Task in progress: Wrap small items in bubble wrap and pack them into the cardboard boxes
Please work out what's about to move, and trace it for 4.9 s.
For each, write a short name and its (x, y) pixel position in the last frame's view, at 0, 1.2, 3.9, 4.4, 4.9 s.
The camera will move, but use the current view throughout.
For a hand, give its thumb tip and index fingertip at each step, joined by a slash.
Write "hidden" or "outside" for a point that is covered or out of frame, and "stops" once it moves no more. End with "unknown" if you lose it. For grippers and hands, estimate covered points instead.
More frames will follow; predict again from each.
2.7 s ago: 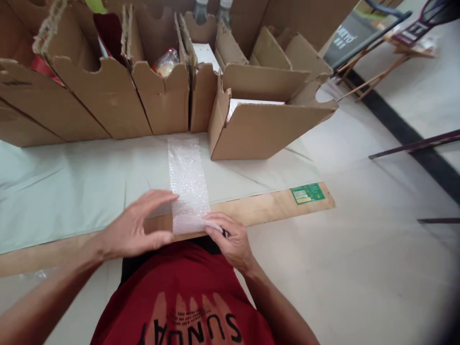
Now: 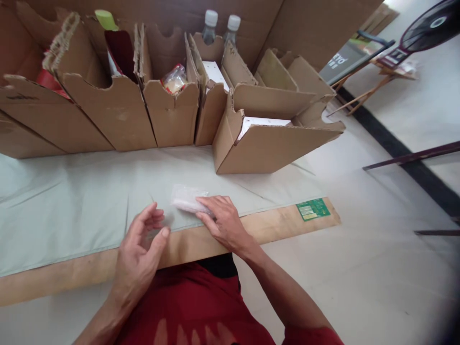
bubble wrap strip: (191, 200) (364, 104) (230, 196) (265, 203) (325, 167)
open cardboard box with white carton: (272, 131) (272, 131) (164, 186) (215, 180) (288, 154)
left hand: (168, 222)/(159, 203) (206, 184)/(207, 168) (141, 211)/(130, 186) (184, 203)/(176, 186) (229, 192)/(231, 169)
right hand: (196, 214)/(191, 203) (367, 115)/(365, 104) (237, 237)/(242, 188) (260, 236)/(285, 173) (292, 193)/(347, 168)

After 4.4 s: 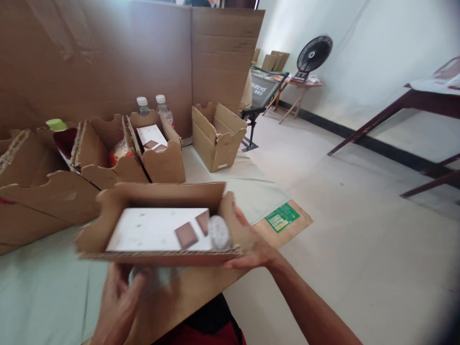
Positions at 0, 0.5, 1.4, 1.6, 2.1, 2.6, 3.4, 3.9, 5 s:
bubble wrap strip: (218, 232) (255, 184) hidden hidden hidden hidden hidden hidden hidden
open cardboard box with white carton: (162, 228) (225, 182) (196, 138) (191, 131) stops
open cardboard box with white carton: (158, 149) (158, 149) (158, 149) (158, 149) (158, 149) (174, 175) (142, 201) (129, 196) (147, 182)
left hand: (141, 260)/(135, 242) (193, 228)/(188, 206) (191, 229)/(197, 218) (190, 229)/(197, 219) (191, 230)/(198, 219) (157, 225)/(152, 210) (128, 235)/(116, 229) (129, 236)/(120, 228) (120, 231)/(97, 216)
right hand: (221, 271)/(223, 199) (239, 214)/(270, 180) unknown

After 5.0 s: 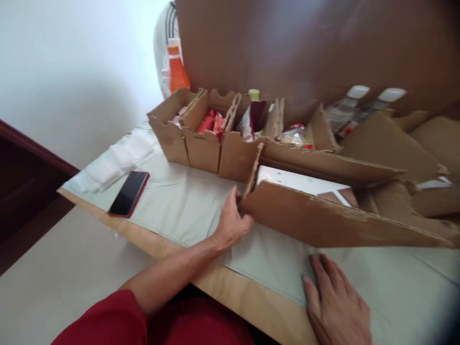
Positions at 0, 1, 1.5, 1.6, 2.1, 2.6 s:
open cardboard box with white carton: (338, 203) (315, 201) stops
short bubble wrap piece: (119, 158) (104, 153) (172, 216) (220, 259) (244, 287) (221, 265)
left hand: (248, 213)/(235, 185) (116, 137)/(114, 147) unknown
right hand: (305, 274)/(307, 254) (236, 290)/(228, 274) (233, 271)/(232, 243) (241, 263)/(237, 232) (268, 269)/(261, 262) (261, 251)/(261, 245)

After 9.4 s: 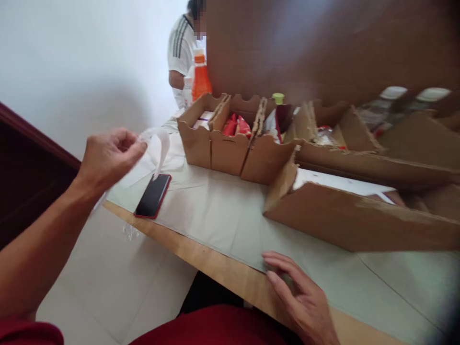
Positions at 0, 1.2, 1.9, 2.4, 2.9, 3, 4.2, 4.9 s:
long bubble wrap strip: (147, 149) (265, 251) (273, 256) (278, 256) (261, 262) (255, 261) (242, 226) (242, 228)
left hand: (145, 144)/(140, 147) (237, 247)/(258, 254) (257, 247)/(261, 247) (226, 228)/(215, 220) (217, 205)/(216, 196) (220, 199)/(225, 189) (230, 251)/(222, 223) (228, 253)/(231, 239)
right hand: (270, 269)/(263, 264) (331, 286)/(325, 273) (280, 282)/(270, 263) (356, 288)/(354, 273) (321, 339)/(313, 302) (295, 341)/(291, 292) (271, 291)/(260, 274) (262, 266)/(254, 254)

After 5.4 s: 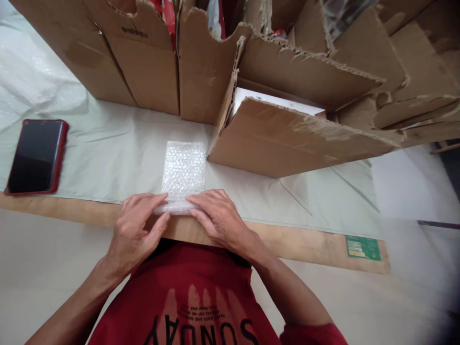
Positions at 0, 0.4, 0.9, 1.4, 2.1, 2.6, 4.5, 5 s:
open cardboard box with white carton: (289, 115) (289, 115) (289, 115) (289, 115) (289, 115) (289, 115) (232, 180) (201, 170)
long bubble wrap strip: (183, 179) (182, 178) (186, 188) (180, 199) (251, 229) (395, 121) (326, 211) (270, 202)
left hand: (165, 211)/(170, 197) (173, 201)/(171, 180) (170, 193)/(167, 177) (183, 219)/(181, 202) (219, 215)/(233, 186) (274, 134)/(287, 122) unknown
right hand: (192, 209)/(184, 200) (193, 202)/(184, 195) (190, 213)/(185, 198) (192, 218)/(185, 208) (267, 233)/(259, 217) (425, 105)/(419, 106) (308, 225)/(315, 200) (288, 252)/(314, 168)

